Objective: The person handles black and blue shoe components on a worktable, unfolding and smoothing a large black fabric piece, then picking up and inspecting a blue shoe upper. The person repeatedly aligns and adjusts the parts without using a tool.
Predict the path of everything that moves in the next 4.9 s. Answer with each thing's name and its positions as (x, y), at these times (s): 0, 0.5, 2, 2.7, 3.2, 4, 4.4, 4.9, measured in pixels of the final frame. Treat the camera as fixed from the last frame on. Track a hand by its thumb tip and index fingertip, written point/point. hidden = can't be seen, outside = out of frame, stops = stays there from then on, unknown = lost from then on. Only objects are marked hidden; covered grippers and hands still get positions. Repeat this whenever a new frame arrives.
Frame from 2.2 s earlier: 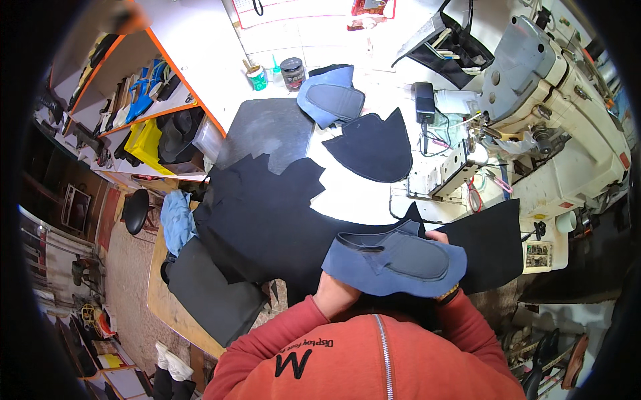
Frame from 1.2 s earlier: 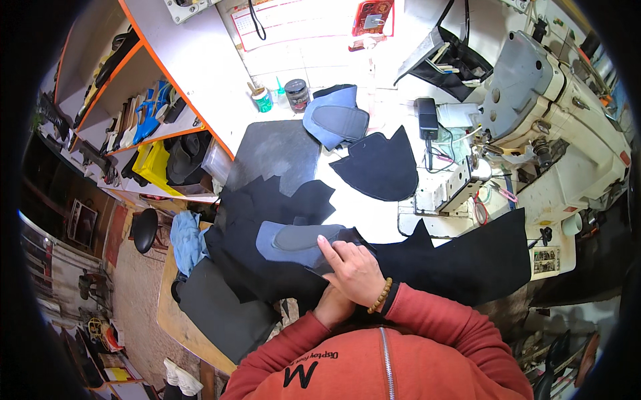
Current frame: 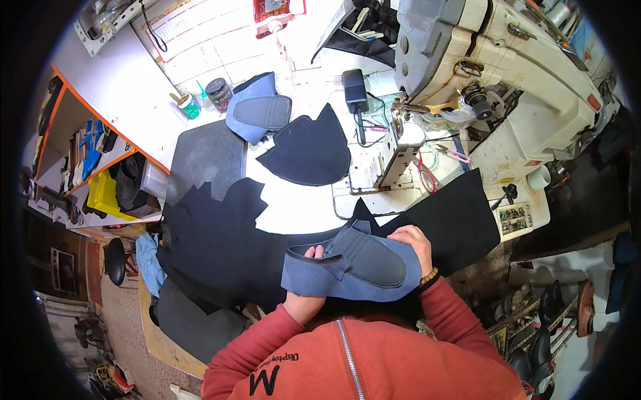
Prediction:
blue shoe upper with dark grey vamp: (351, 265) (349, 266) (349, 263) (290, 276) (267, 264) (295, 278) (350, 263) (349, 262)
left hand: (326, 275)/(330, 256) (329, 275)/(334, 258) (329, 274)/(337, 255) (309, 261)/(307, 245) (314, 272)/(305, 251) (319, 277)/(315, 252) (320, 271)/(323, 255) (318, 271)/(319, 250)
right hand: (394, 246)/(390, 238) (394, 249)/(392, 241) (394, 248)/(395, 242) (309, 259)/(318, 253) (292, 254)/(293, 244) (330, 268)/(329, 260) (392, 247)/(396, 246) (394, 245)/(398, 243)

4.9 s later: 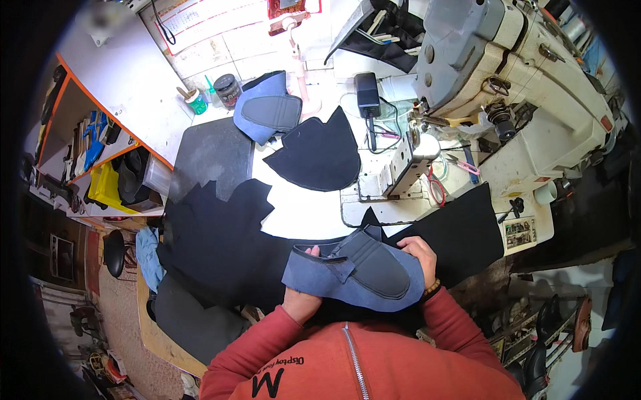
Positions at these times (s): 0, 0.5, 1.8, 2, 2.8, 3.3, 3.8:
thin marking pen with blue cap: hidden hidden hidden (426, 170) (413, 226) (388, 215) (385, 220)
left hand: (321, 277)/(324, 257) (330, 281)/(338, 264) (351, 284)/(359, 266) (357, 282)/(363, 264) (362, 272)/(365, 254) (362, 268)/(358, 241) (361, 270)/(354, 242)
right hand: (400, 254)/(404, 253) (399, 256)/(402, 254) (418, 180)/(418, 179) (423, 184)/(420, 181) (409, 235)/(408, 232) (381, 239)/(380, 229) (386, 231)/(382, 220)

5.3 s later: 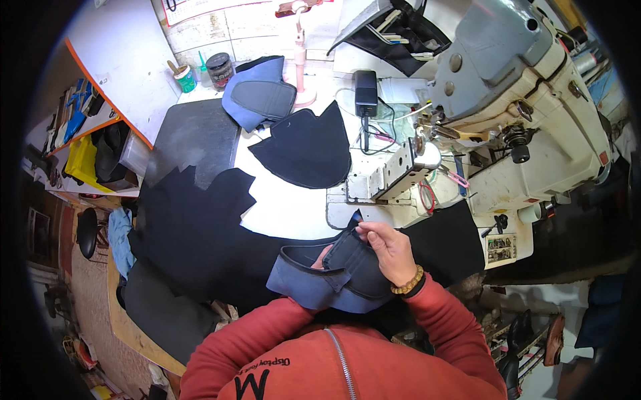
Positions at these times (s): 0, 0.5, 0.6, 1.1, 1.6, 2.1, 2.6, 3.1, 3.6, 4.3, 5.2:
blue shoe upper with dark grey vamp: (333, 274) (326, 275) (326, 276) (329, 281) (324, 291) (323, 291) (324, 287) (324, 288) (320, 293) (330, 281) (325, 276)
thin marking pen with blue cap: (363, 222) (368, 228) (367, 228) (367, 227) (334, 246) (343, 246) (354, 237) (345, 239) (315, 250) (378, 230) (369, 227)
left hand: (345, 273)/(342, 244) (346, 272)/(348, 247) (348, 276)/(354, 251) (345, 288)/(355, 273) (348, 287)/(352, 266) (346, 283)/(352, 259) (351, 287)/(352, 259) (349, 291)/(354, 263) (346, 287)/(352, 264) (348, 287)/(354, 264) (307, 279)/(321, 261)
right hand: (365, 238)/(360, 229) (361, 257)/(360, 238) (359, 260)/(359, 242) (365, 259)/(360, 240) (341, 258)/(334, 244) (349, 248)/(347, 246) (361, 236)/(358, 236) (354, 240)/(351, 238) (323, 255)/(314, 247) (367, 273)/(368, 244) (360, 270)/(362, 243)

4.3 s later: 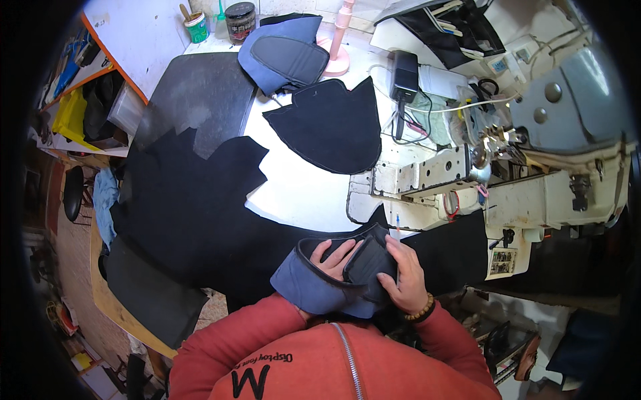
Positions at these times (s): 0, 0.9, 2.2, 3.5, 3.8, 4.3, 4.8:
blue shoe upper with dark grey vamp: (339, 277) (333, 270) (317, 269) (335, 261) (337, 277) (355, 265) (349, 268)
thin marking pen with blue cap: (399, 229) (387, 224) (319, 245) (390, 260) (420, 240) (438, 241) (436, 244)
left hand: (356, 285)/(366, 261) (313, 272)/(331, 254) (317, 273)/(326, 256) (315, 276)/(326, 254) (317, 275)/(324, 249) (334, 259)/(341, 246) (317, 260)/(320, 247)
right hand: (379, 273)/(386, 243) (369, 267)/(378, 240) (323, 250)/(319, 244) (384, 292)/(384, 285) (406, 284)/(408, 262) (431, 250)/(431, 235) (429, 256)/(427, 241)

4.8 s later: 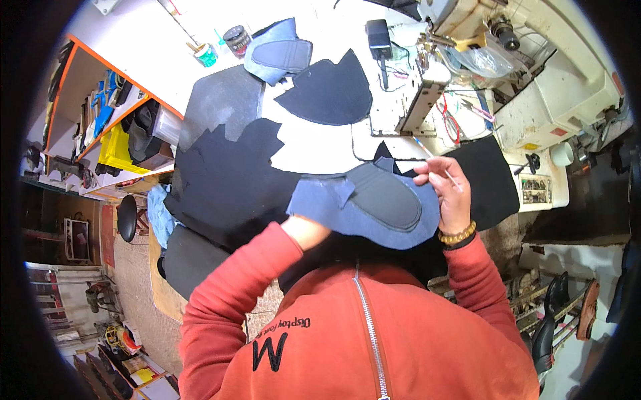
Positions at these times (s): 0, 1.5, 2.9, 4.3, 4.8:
blue shoe upper with dark grey vamp: (366, 203) (355, 208) (271, 205) (313, 206) (355, 218)
thin marking pen with blue cap: (437, 162) (404, 131) (255, 196) (389, 185) (413, 168)
left hand: (340, 204)/(341, 194) (349, 229)/(347, 205) (294, 206)/(301, 188) (344, 213)/(339, 199) (360, 212)/(365, 192)
right hand: (433, 174)/(428, 162) (403, 185)/(405, 154) (279, 243)/(254, 221) (392, 230)/(392, 202) (410, 202)/(409, 195)

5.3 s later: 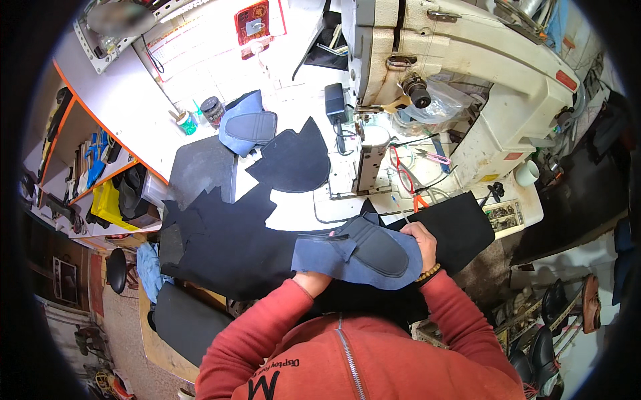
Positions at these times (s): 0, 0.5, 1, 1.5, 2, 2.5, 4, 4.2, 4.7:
blue shoe upper with dark grey vamp: (358, 253) (356, 251) (365, 224) (366, 223) (362, 231) (359, 233) (367, 237) stops
thin marking pen with blue cap: (402, 211) (393, 232) (421, 234) (453, 234) (486, 234) (365, 273) hidden hidden (403, 267)
left hand: (341, 254)/(346, 240) (357, 253)/(356, 244) (353, 243)/(364, 229) (351, 250)/(370, 234) (351, 255)/(367, 233) (342, 255)/(346, 235) (354, 244)/(356, 225) (349, 245)/(354, 231) (335, 262)/(343, 243)
right hand: (402, 238)/(404, 235) (399, 253)/(400, 242) (413, 221)/(416, 218) (421, 216)/(421, 214) (457, 247)/(477, 235) (363, 280)/(368, 275) (376, 257)/(371, 258) (374, 245)/(366, 235) (372, 233)/(359, 221)

